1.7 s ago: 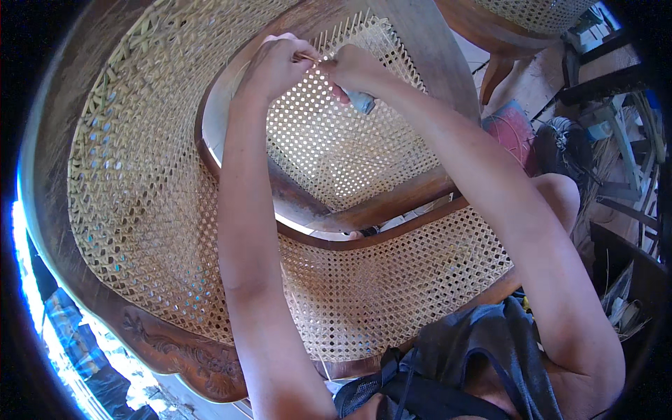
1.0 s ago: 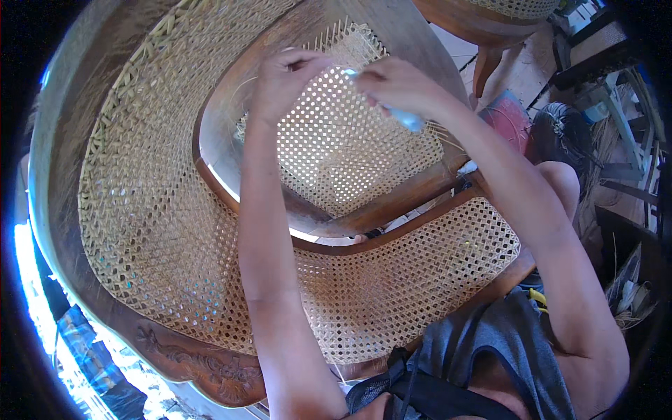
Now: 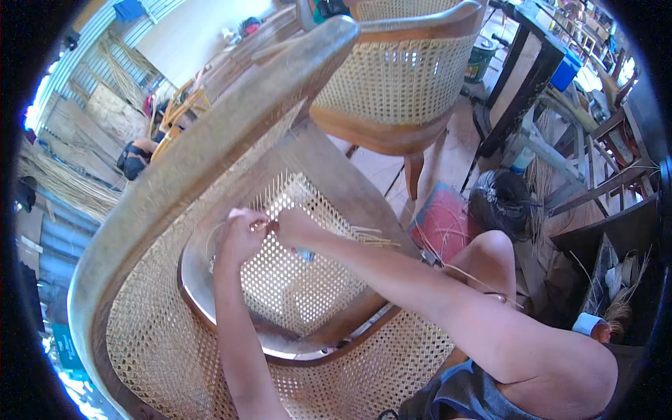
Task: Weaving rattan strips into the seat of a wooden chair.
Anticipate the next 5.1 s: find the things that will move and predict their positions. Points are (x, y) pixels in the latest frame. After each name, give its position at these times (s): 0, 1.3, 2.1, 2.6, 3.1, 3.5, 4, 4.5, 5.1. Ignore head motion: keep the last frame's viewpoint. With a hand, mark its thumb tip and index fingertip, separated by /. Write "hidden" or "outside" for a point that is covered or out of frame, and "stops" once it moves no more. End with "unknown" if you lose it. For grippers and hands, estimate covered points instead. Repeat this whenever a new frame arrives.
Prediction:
blue-handled metal weaving tool: (300, 249) (302, 244) (359, 245) (381, 246) (392, 238) (317, 248) (315, 241) (400, 247) (329, 241)
long thin rattan strip: (262, 224) (254, 211) (299, 224) (345, 226) (339, 209) (258, 210) (280, 215) (353, 218) (276, 214)
left hand: (265, 223)/(264, 219) (263, 215)/(258, 213) (277, 227)/(274, 218) (337, 226)/(339, 223) (322, 211)/(318, 209) (268, 213)/(264, 210) (275, 215)/(272, 209) (309, 217)/(307, 211) (283, 216)/(279, 212)
right hand: (277, 231)/(286, 241) (286, 229)/(294, 241) (325, 225)/(341, 239) (349, 226)/(360, 236) (354, 218)/(366, 224) (297, 229)/(305, 239) (296, 227)/(305, 239) (366, 221)/(382, 234) (306, 230)/(315, 241)

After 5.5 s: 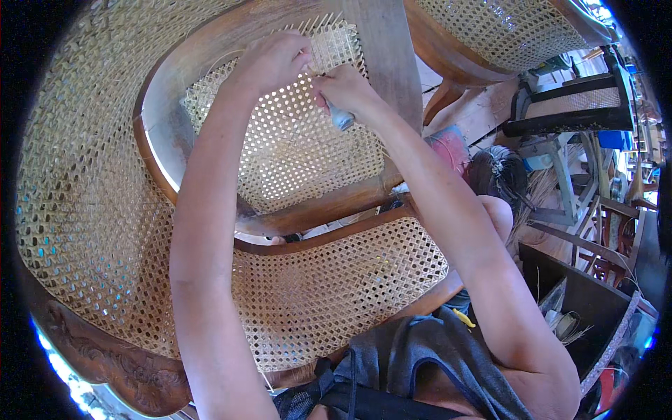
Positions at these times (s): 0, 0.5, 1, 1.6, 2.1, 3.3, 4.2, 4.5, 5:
blue-handled metal weaving tool: (335, 110) (352, 126) (426, 154) (337, 120) (337, 123) (342, 125) (385, 145) (345, 127) (351, 131)
long thin rattan strip: (311, 71) (314, 73) (393, 105) (304, 63) (315, 75) (316, 68) (360, 88) (322, 73) (330, 85)
left hand: (305, 57)/(301, 54) (305, 72)/(308, 65) (380, 103)/(376, 101) (311, 67)/(308, 63) (316, 73)/(314, 70) (322, 72)/(316, 69) (354, 83)/(351, 80) (328, 76)/(323, 74) (331, 84)/(333, 80)
right hand: (316, 86)/(320, 102) (328, 85)/(340, 98) (409, 105)/(412, 123) (327, 93)/(330, 102) (318, 90)/(323, 102) (331, 89)/(334, 102) (371, 104)/(377, 121) (338, 98)/(343, 106) (340, 94)/(346, 109)

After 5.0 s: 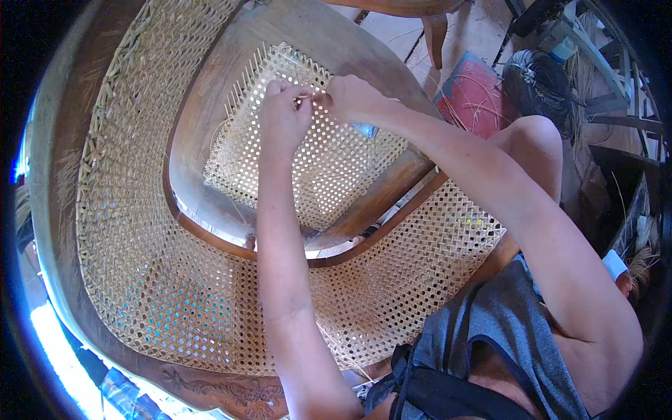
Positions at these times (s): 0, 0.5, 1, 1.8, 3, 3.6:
blue-handled metal weaving tool: (357, 124) (394, 122) (360, 126) (380, 125) (385, 130) (372, 143)
long thin rattan strip: (311, 98) (335, 86) (323, 93) (335, 95) (347, 97) (345, 100)
left hand: (309, 98)/(309, 93) (339, 90)/(335, 87) (316, 94)/(313, 91) (326, 89)/(327, 93) (337, 87)/(339, 93) (336, 93)/(334, 94)
right hand: (325, 99)/(341, 107) (356, 87)/(369, 91) (336, 105)/(345, 100) (352, 109)/(363, 109) (358, 103)/(368, 112) (349, 109)/(349, 113)

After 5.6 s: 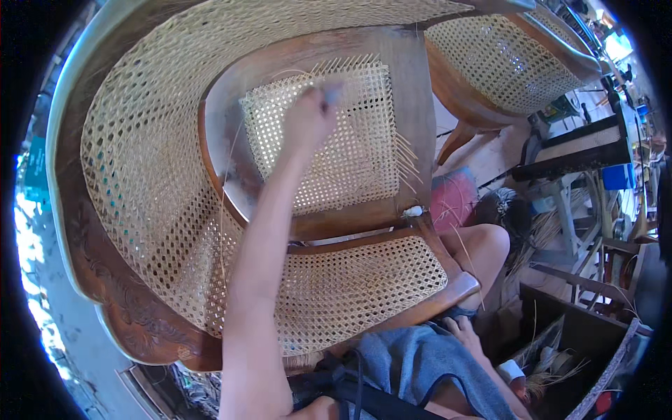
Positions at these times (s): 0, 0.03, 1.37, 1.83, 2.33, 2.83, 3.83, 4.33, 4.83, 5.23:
blue-handled metal weaving tool: (330, 96) (318, 83) (292, 57) (283, 60) (275, 62) (301, 70) (301, 72) (297, 87) stops
yellow-handled cutters: hidden hidden (331, 131) (406, 240) (461, 333) (461, 333) hidden hidden hidden hidden
long thin rattan strip: (286, 71) (283, 72) (305, 71) (265, 59) (302, 73) (279, 54) (274, 57) (265, 79) stops
left hand: (343, 107)/(338, 101) (323, 90)/(317, 80) (295, 63)/(289, 55) (306, 59)/(296, 71) (289, 57)/(290, 61) (312, 69)/(307, 62) (306, 74)/(303, 64) (306, 83)/(301, 80) (308, 82)/(302, 81) (306, 82)/(301, 87)
right hand: (449, 333)/(448, 318) (444, 336)/(443, 319) (317, 114)/(324, 127) (448, 338)/(446, 323) (336, 96)/(331, 82) (317, 81)/(320, 75) (317, 84)/(317, 79) (319, 70)/(322, 69) (317, 79)/(313, 72) (314, 72)/(312, 69)

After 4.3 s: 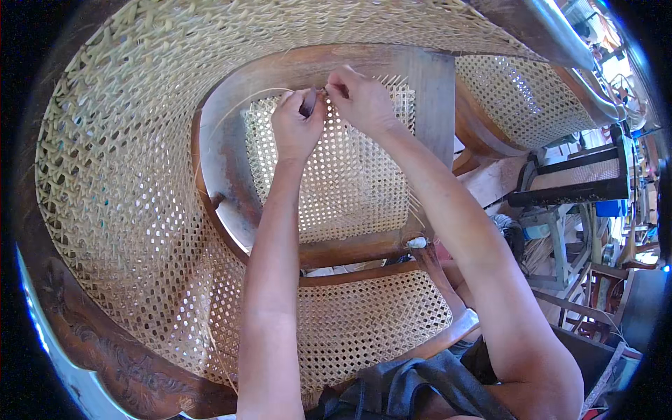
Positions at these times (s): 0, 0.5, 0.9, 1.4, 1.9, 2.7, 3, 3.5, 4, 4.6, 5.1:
right hand: (336, 85)/(339, 84) (332, 95)/(327, 86) (330, 87)/(327, 82) (333, 87)/(329, 84) (333, 90)/(325, 84) (341, 89)/(332, 87) (337, 84)/(341, 83) (332, 88)/(346, 83) (335, 94)/(347, 87) (330, 84)/(339, 83) (331, 84)/(335, 78)

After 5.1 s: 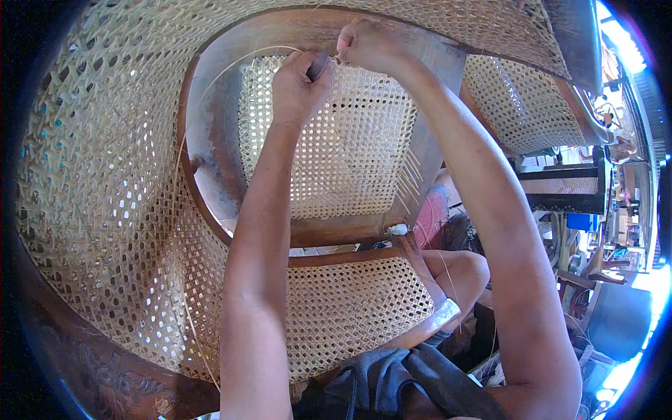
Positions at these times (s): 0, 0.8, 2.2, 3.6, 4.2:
blue-handled metal weaving tool: (317, 67) (326, 64) (312, 90) (395, 87) (387, 75)
long thin rattan strip: (278, 46) (294, 40) hidden (346, 93) (338, 57)
left hand: (327, 63)/(320, 62) (335, 64)/(325, 58) (339, 83)/(340, 69) (364, 102)/(358, 95) (346, 67)/(339, 63)
right hand: (340, 55)/(345, 50) (351, 75)/(340, 57) (367, 92)/(364, 76) (390, 95)/(391, 95) (382, 86)/(386, 85)

